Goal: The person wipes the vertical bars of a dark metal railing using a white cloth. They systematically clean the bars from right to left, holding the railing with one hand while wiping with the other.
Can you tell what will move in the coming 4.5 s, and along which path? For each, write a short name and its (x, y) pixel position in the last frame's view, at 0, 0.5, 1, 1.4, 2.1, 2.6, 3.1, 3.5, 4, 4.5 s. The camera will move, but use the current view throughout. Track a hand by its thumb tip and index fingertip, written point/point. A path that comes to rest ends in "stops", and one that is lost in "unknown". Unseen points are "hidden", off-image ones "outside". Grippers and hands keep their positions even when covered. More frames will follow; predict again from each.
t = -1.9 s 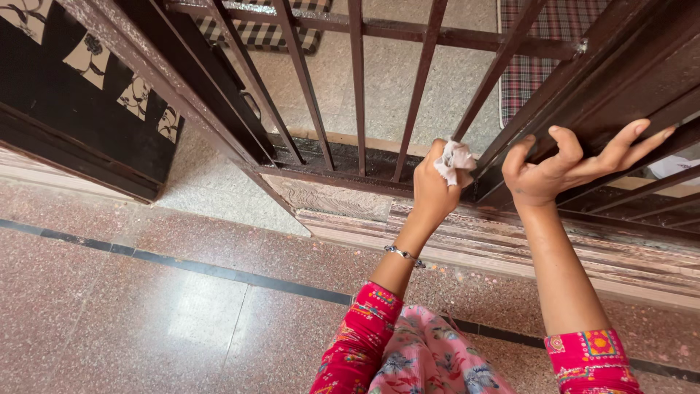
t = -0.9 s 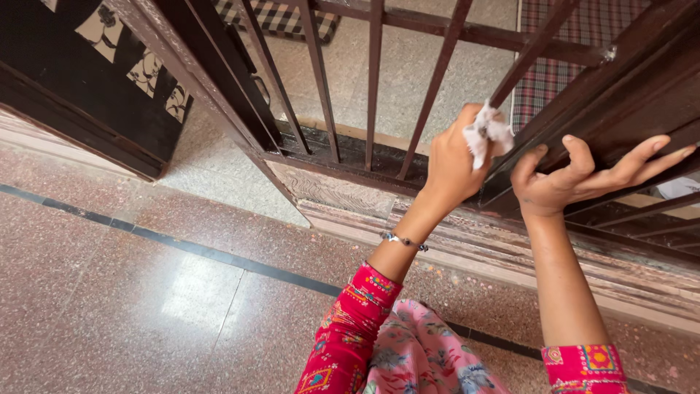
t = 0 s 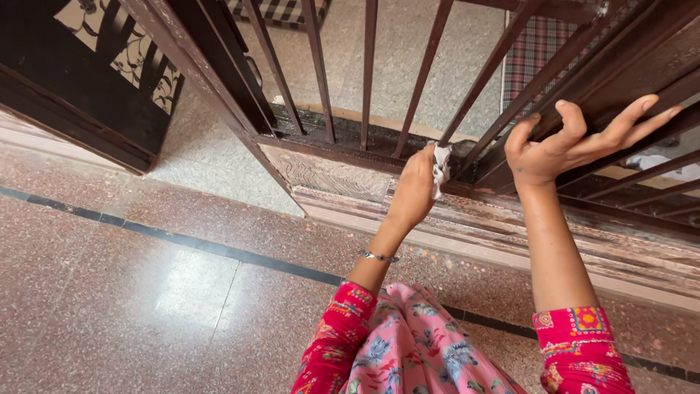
white cloth: (441, 167) (477, 36) (422, 106) (421, 139) (414, 149) (454, 57) (409, 152) (397, 175) (408, 86) (439, 68)
left hand: (432, 173)/(433, 144) (479, 40)/(451, 17) (437, 109)/(418, 94) (421, 141)/(414, 115) (419, 144)/(409, 132) (455, 61)/(421, 31) (411, 139)/(409, 133) (380, 183)/(382, 153) (394, 113)/(381, 81) (436, 67)/(430, 61)
right hand: (543, 118)/(567, 101) (542, 117)/(573, 107) (540, 119)/(564, 102) (565, 123)/(588, 115) (459, 98)/(465, 99) (445, 119)/(459, 95) (448, 102)/(460, 112) (454, 104)/(466, 114) (444, 103)/(460, 107) (454, 105)/(466, 107)

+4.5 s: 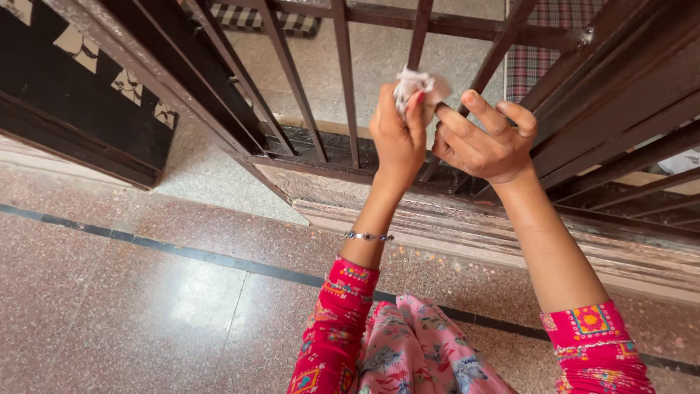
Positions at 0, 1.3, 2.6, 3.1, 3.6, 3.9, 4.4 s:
white cloth: (419, 91) (414, 58) (396, 151) (412, 78) (394, 147) (395, 154) (319, 163)
left hand: (416, 91)/(410, 84) (402, 70)/(399, 48) (394, 159)/(387, 143) (410, 77)/(413, 70) (396, 148)/(393, 140) (395, 166)/(389, 146) (342, 176)/(319, 160)
right hand: (438, 127)/(452, 127) (430, 129)/(441, 128) (431, 129)/(443, 131) (431, 126)/(441, 128) (432, 124)/(434, 119) (435, 124)/(439, 123) (440, 122)/(453, 128)

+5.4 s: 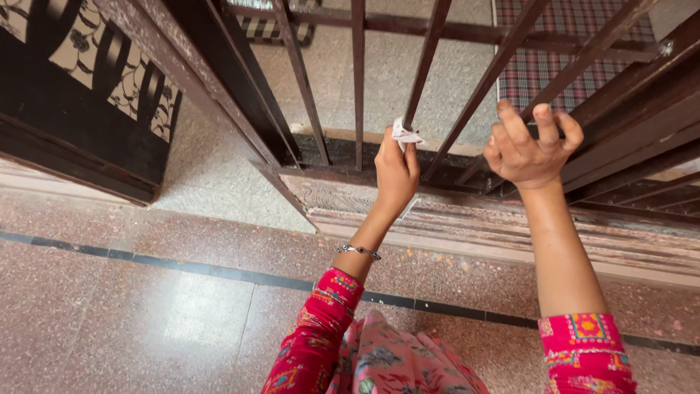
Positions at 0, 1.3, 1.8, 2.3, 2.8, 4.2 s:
white cloth: (406, 134) (402, 141) (399, 156) (442, 59) (424, 88) (386, 58)
left hand: (408, 140)/(406, 132) (410, 139)/(411, 130) (405, 157)/(406, 151) (424, 69)/(431, 46) (419, 88)/(428, 84) (388, 57)/(387, 50)
right hand: (493, 135)/(502, 125) (465, 143)/(477, 134) (446, 136)/(460, 123) (416, 135)/(466, 118) (418, 129)/(464, 115) (444, 139)/(476, 122)

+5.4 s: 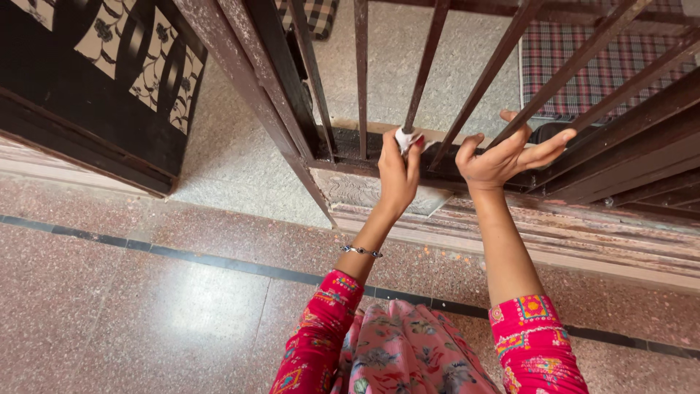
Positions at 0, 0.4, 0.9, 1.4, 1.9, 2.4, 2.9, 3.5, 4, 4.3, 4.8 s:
white cloth: (407, 140) (455, 48) (426, 98) (410, 147) (376, 165) (382, 40) (368, 134) (291, 48) (316, 66) (334, 126) (337, 171)
left hand: (414, 140)/(406, 129) (458, 48)/(452, 42) (431, 95)/(429, 93) (418, 146)/(413, 144) (378, 176)/(372, 153) (385, 42)/(379, 33) (373, 137)/(375, 131) (316, 57)/(291, 41) (326, 72)/(322, 58) (338, 124)/(340, 112) (337, 177)/(327, 160)
right hand: (489, 132)/(522, 115) (495, 135)/(532, 118) (478, 136)/(530, 120) (447, 101)/(520, 70) (479, 84)/(514, 76) (459, 91)/(520, 71) (467, 85)/(506, 76) (477, 88)/(520, 74) (471, 81)/(516, 70) stops

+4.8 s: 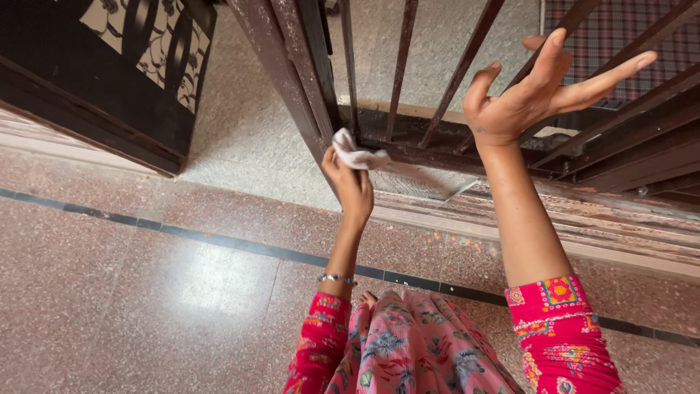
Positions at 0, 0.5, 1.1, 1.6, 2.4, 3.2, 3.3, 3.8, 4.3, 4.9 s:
white cloth: (357, 152) (349, 141) (355, 142) (355, 149) (280, 45) (371, 154) (378, 154) (375, 143) (374, 144) (398, 151)
left hand: (356, 158)/(347, 140) (349, 135)/(332, 125) (348, 156)/(348, 133) (344, 145)/(346, 134) (282, 55)/(280, 34) (369, 159)/(373, 157) (373, 158)/(376, 153) (377, 158)/(383, 137) (371, 151)/(377, 126) (392, 163)/(394, 147)
right hand: (515, 59)/(573, 44) (515, 60)/(574, 44) (509, 68)/(570, 47) (506, 63)/(560, 44) (506, 64)/(559, 50) (512, 64)/(563, 52) (512, 63)/(566, 51) (510, 66)/(565, 51) (507, 71)/(557, 55) (491, 76)/(543, 47)

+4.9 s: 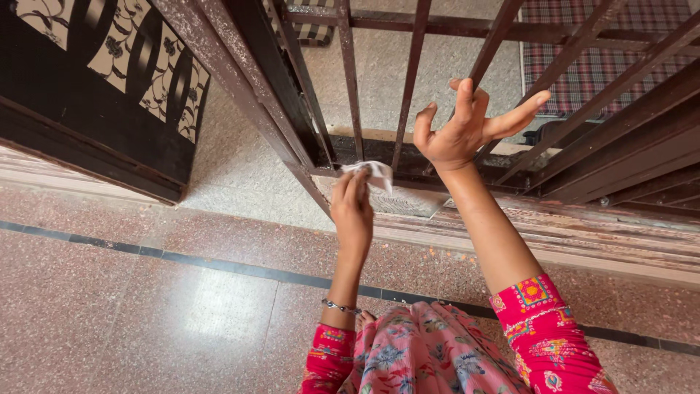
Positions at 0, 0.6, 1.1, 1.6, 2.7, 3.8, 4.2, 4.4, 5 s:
white cloth: (371, 173) (394, 171) (407, 165) (438, 173) (479, 188) (412, 173) (462, 186) (420, 170) (395, 158)
left hand: (366, 184)/(367, 169) (391, 185)/(395, 173) (405, 190)/(414, 161) (441, 195)/(447, 174) (510, 210)/(519, 192) (430, 180)/(434, 171) (503, 208)/(497, 187) (453, 188)/(443, 173) (418, 172)/(405, 163)
right hand: (440, 104)/(470, 81) (435, 111)/(440, 81) (467, 120)/(438, 114) (473, 119)/(435, 113) (478, 112)/(431, 111) (479, 118)/(434, 114) (477, 116)/(436, 118) (482, 119)/(440, 117) (485, 119)/(442, 115)

